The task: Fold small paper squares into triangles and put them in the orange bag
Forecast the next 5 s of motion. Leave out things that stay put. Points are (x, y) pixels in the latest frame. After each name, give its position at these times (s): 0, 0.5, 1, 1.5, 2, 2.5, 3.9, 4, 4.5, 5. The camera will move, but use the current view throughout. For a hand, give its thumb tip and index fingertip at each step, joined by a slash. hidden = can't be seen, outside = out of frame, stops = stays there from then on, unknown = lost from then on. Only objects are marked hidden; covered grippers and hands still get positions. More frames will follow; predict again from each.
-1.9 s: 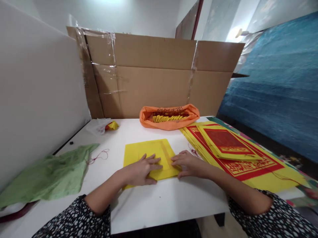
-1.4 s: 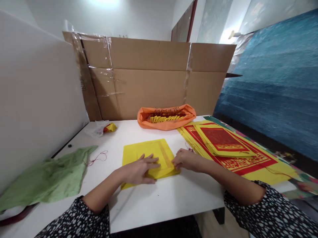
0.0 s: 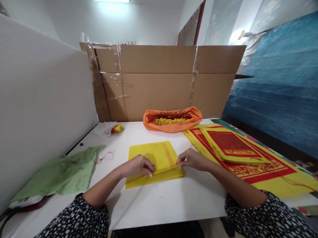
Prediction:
small yellow paper square with orange foil: (159, 160) (158, 158) (156, 157) (157, 157) (156, 157) (156, 157) (154, 158) stops
left hand: (153, 178)/(155, 174) (152, 163)/(150, 166) (155, 166)/(160, 156) (155, 163)/(157, 154) (154, 163)/(156, 154) (153, 162)/(156, 154) (144, 176)/(148, 162) (140, 174)/(146, 163) (137, 167)/(143, 161) (137, 167)/(143, 160)
right hand: (179, 166)/(178, 167) (171, 164)/(172, 165) (162, 146)/(165, 148) (162, 145)/(166, 148) (163, 146)/(165, 148) (163, 145)/(165, 147) (161, 179)/(160, 162) (163, 179)/(162, 162) (151, 180)/(150, 162) (150, 163)/(144, 158)

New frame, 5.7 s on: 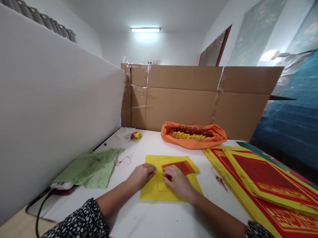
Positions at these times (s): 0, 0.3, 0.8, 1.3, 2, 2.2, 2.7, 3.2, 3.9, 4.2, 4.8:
small yellow paper square with orange foil: (175, 169) (175, 167) (176, 166) (176, 166) (175, 167) (175, 167) (176, 161) (171, 163) (173, 164) stops
left hand: (153, 172)/(157, 173) (152, 167)/(156, 162) (152, 162)/(156, 161) (153, 161)/(156, 163) (162, 180)/(162, 171) (163, 182)/(163, 170) (160, 166)/(162, 166) (159, 172)/(166, 168) (154, 164)/(157, 161) (154, 162)/(157, 163) (155, 165)/(157, 169)
right hand: (165, 175)/(161, 178) (165, 168)/(164, 165) (167, 167)/(164, 167) (168, 166)/(163, 166) (173, 178)/(165, 176) (175, 185)/(169, 177) (174, 173)/(171, 175) unknown

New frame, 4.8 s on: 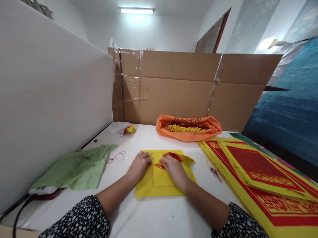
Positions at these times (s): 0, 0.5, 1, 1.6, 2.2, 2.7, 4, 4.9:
small yellow paper square with orange foil: (169, 159) (170, 162) (171, 161) (166, 165) (165, 163) (165, 163) (164, 163) (173, 155)
left hand: (149, 161)/(152, 165) (164, 181)/(165, 168) (165, 167)/(170, 152) (164, 172)/(167, 168) (160, 160)/(162, 158) (160, 159)/(162, 159) (160, 169)/(164, 159) (170, 151)/(169, 152)
right hand: (163, 162)/(160, 164) (176, 181)/(173, 176) (176, 159)/(175, 153) (173, 169)/(169, 169) (170, 166)/(166, 160) (169, 165)/(166, 160) (166, 187)/(163, 167) (182, 158)/(189, 141)

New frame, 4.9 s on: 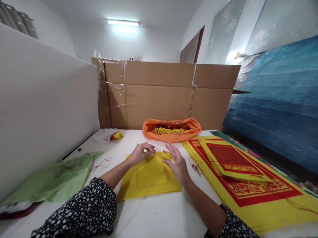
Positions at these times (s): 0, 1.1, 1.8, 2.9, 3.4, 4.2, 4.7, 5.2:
small yellow paper square with orange foil: (157, 157) (149, 169) (151, 171) (143, 165) (140, 161) (142, 149) stops
left hand: (154, 153)/(153, 155) (149, 171)/(143, 172) (148, 171)/(141, 172) (140, 163)/(141, 157) (140, 157)/(133, 151) (142, 156)/(144, 152) (143, 158)/(143, 152) (143, 158)/(143, 152)
right hand: (164, 159)/(170, 143) (152, 174)/(149, 170) (143, 200)/(148, 180) (143, 183)/(145, 168) (149, 169)/(147, 171) (143, 161)/(145, 164) (145, 162)/(144, 162) (143, 161)/(144, 159)

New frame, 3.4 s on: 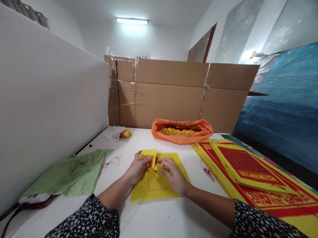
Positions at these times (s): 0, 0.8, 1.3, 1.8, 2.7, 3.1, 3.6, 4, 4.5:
small yellow paper square with orange foil: (152, 160) (154, 148) (152, 148) (152, 149) (158, 172) (156, 169) (156, 168) (158, 166) (158, 165)
left hand: (151, 156)/(144, 150) (155, 155)/(155, 151) (156, 157)/(155, 151) (156, 158)/(155, 151) (156, 176)/(161, 164) (154, 177)/(161, 168) (155, 164)/(153, 166) (154, 163)/(153, 164) (152, 162)/(152, 163)
right hand: (161, 169)/(160, 171) (155, 160)/(157, 164) (157, 161)/(155, 161) (155, 161)/(156, 158) (162, 179)/(157, 179) (158, 169)/(160, 169) (157, 180)/(154, 173) (152, 190)/(153, 172) (152, 190)/(153, 172)

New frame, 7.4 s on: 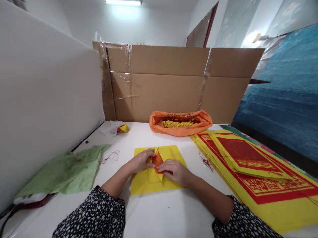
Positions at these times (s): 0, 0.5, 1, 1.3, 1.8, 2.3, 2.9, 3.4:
small yellow paper square with orange foil: (158, 163) (157, 158) (158, 159) (157, 160) (159, 159) (159, 159) (160, 156) (156, 151)
left hand: (156, 167)/(157, 159) (157, 160)/(157, 161) (156, 156)/(153, 158) (155, 158)/(152, 160) (156, 157)/(151, 159) (156, 158)/(152, 158) (154, 154)/(155, 145) (152, 145)/(152, 147)
right hand: (164, 172)/(157, 173) (157, 162)/(160, 163) (163, 162)/(161, 155) (164, 163)/(159, 163) (154, 182)/(156, 166) (152, 182)/(155, 166) (163, 167)/(160, 152) (157, 160)/(160, 159)

